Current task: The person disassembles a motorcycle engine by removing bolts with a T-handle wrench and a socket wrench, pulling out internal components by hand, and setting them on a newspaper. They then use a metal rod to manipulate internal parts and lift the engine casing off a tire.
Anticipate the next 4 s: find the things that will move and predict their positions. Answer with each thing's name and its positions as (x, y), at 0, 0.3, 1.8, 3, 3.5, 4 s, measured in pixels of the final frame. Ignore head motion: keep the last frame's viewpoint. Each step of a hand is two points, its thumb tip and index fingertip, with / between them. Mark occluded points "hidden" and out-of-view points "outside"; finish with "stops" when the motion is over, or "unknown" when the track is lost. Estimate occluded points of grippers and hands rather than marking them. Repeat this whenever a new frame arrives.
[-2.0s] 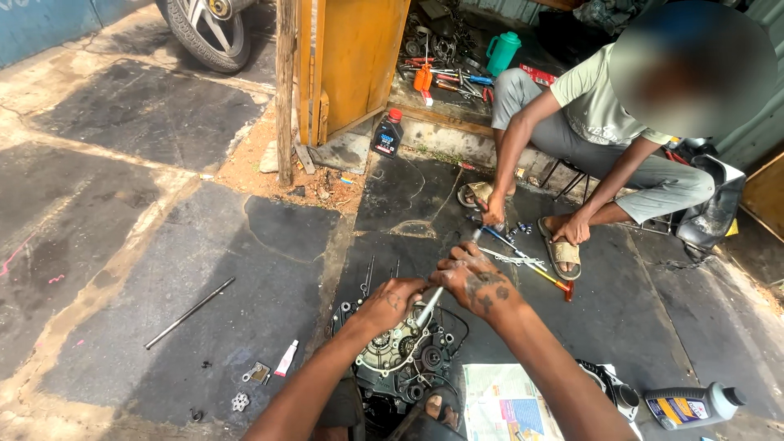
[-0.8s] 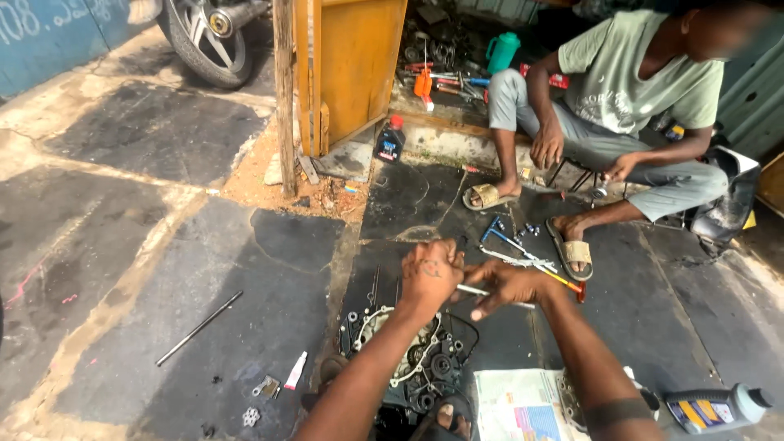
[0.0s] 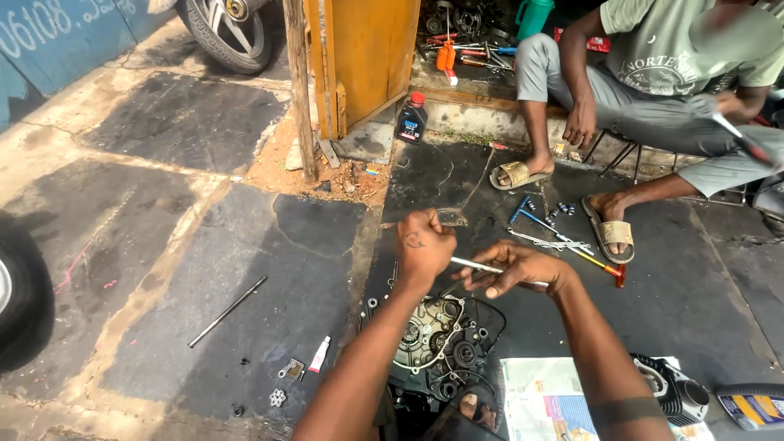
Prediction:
metal T-handle wrench: (483, 268) (489, 269) (478, 266) (449, 351) (453, 382) (447, 364)
left hand: (442, 229)/(432, 237) (449, 225)/(439, 232) (503, 222)/(478, 206) (418, 389)/(415, 357) (387, 341)/(387, 333) (442, 360)/(430, 366)
right hand: (494, 296)/(464, 276) (500, 299)/(470, 270) (473, 288)/(473, 255) (449, 385)/(452, 368) (445, 379)/(454, 361) (435, 341)/(444, 342)

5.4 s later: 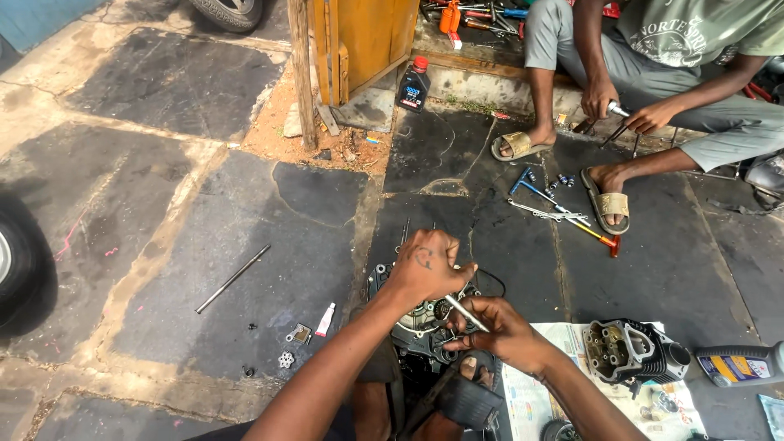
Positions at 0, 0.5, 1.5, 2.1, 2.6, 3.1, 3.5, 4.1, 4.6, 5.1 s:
metal T-handle wrench: (468, 316) (472, 323) (475, 308) (466, 339) (433, 364) (411, 338) (434, 326) (435, 326) (461, 333) (435, 349)
left hand: (471, 266)/(439, 271) (469, 276)/(447, 274) (489, 262)/(463, 260) (400, 327)/(400, 328) (402, 338)/(407, 334) (353, 341)/(351, 327) (407, 266)/(399, 268) (476, 255)/(476, 224) (398, 248)/(395, 240) (448, 396)/(419, 345)
right hand: (462, 343)/(461, 331) (468, 351)/(465, 337) (466, 336)/(461, 319) (462, 380)/(455, 362) (439, 394)/(427, 378) (418, 350)/(416, 330) (447, 360)/(441, 350) (416, 328)/(417, 318) (452, 374)/(447, 327) (453, 392)/(440, 334)

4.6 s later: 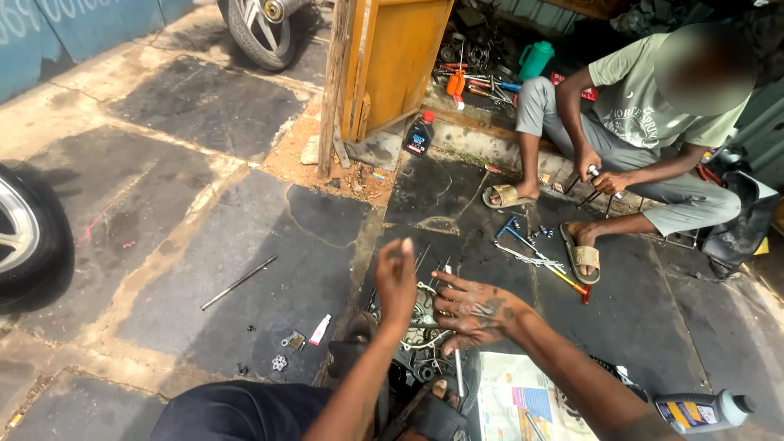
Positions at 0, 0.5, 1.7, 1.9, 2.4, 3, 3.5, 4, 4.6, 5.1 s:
metal T-handle wrench: (453, 323) (430, 335) (425, 337) (424, 338) (417, 334) (476, 331) (476, 312) (472, 299) (473, 297) (468, 273)
left hand: (410, 246)/(405, 244) (436, 381)/(416, 333) (434, 332)/(427, 312) (433, 333)/(426, 315) (433, 321)/(430, 319) (443, 347)/(435, 314) (450, 327)/(451, 283) (457, 317)/(441, 277) (466, 326)/(442, 273) (482, 326)/(437, 274)
right hand: (443, 355)/(442, 320) (443, 367)/(437, 320) (436, 334)/(422, 300) (431, 334)/(420, 301) (428, 329)/(437, 304) (476, 329)/(470, 321) (473, 303)/(471, 292) (475, 296)/(467, 296) (473, 295)/(467, 288) (464, 270)/(469, 269)

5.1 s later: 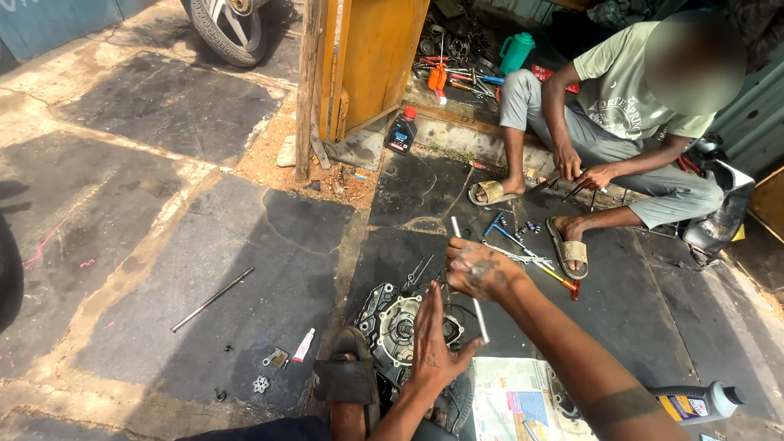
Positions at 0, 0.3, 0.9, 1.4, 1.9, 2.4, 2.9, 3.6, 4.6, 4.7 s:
metal T-handle wrench: (468, 284) (468, 287) (466, 283) (464, 274) (473, 269) (455, 276) (429, 283) (426, 288) (429, 281) (432, 282)
left hand: (486, 342)/(435, 287) (481, 307)/(446, 257) (445, 280)/(466, 259) (472, 259)/(479, 265) (478, 259)/(471, 277) (473, 263)/(463, 265) (407, 287)/(412, 278) (415, 314)/(402, 266) (404, 241)/(394, 251) (409, 234)/(399, 254)
right hand: (464, 281)/(468, 279) (456, 290)/(462, 282) (466, 296)/(478, 260) (465, 285)/(480, 257) (463, 278)/(487, 264) (457, 280)/(467, 270) (426, 290)/(428, 283) (425, 280)/(426, 276) (443, 303)/(416, 287) (440, 306)/(416, 295)

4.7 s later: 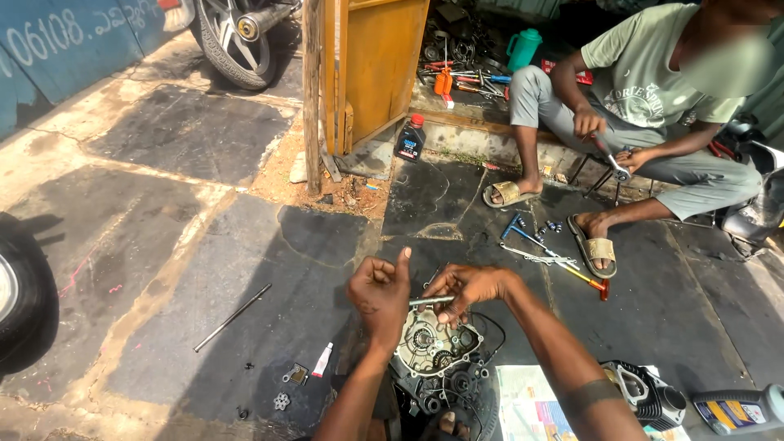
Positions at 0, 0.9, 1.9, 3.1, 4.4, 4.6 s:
metal T-handle wrench: (431, 300) (436, 287) (426, 357) (425, 319) (415, 304) (417, 300)
left hand: (404, 252)/(395, 273) (431, 230)/(418, 224) (378, 340)/(392, 341) (461, 262)/(437, 267) (438, 369)/(402, 312) (432, 375)/(400, 305)
right hand: (442, 324)/(419, 314) (424, 311)/(424, 301) (425, 345)/(412, 346) (409, 332)/(414, 315) (415, 312)/(423, 306) (413, 308)/(423, 305)

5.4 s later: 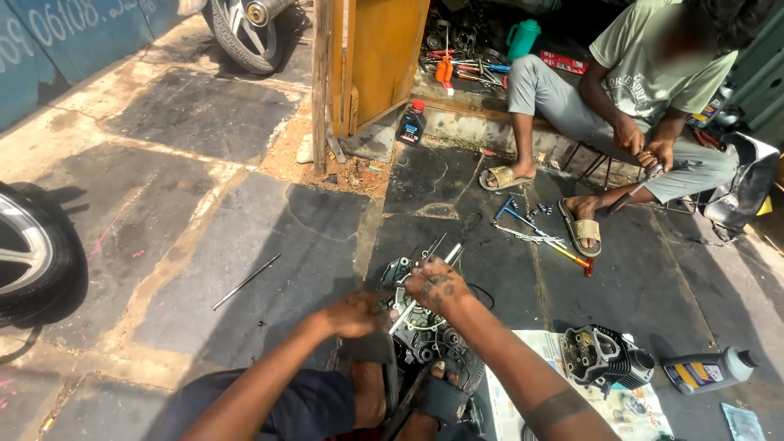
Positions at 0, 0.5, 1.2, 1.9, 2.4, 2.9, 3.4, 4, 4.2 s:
metal T-handle wrench: (419, 294) (433, 334) (417, 312) (412, 318) (418, 309) (415, 307) (414, 309) (442, 378) (440, 408)
left hand: (394, 314)/(386, 291) (377, 323)/(371, 293) (410, 366)/(379, 327) (387, 288)/(382, 295) (419, 260)/(401, 263) (434, 251)/(420, 259) (450, 261)/(434, 264) (411, 350)/(424, 359) (422, 369)/(425, 373)
right hand: (417, 287)/(417, 288) (438, 328)/(436, 330) (407, 315)/(415, 311) (418, 340)/(417, 315) (406, 320)/(414, 333) (404, 316)/(416, 337) (403, 309)/(407, 332) (443, 390)/(447, 382) (450, 416)/(447, 396)

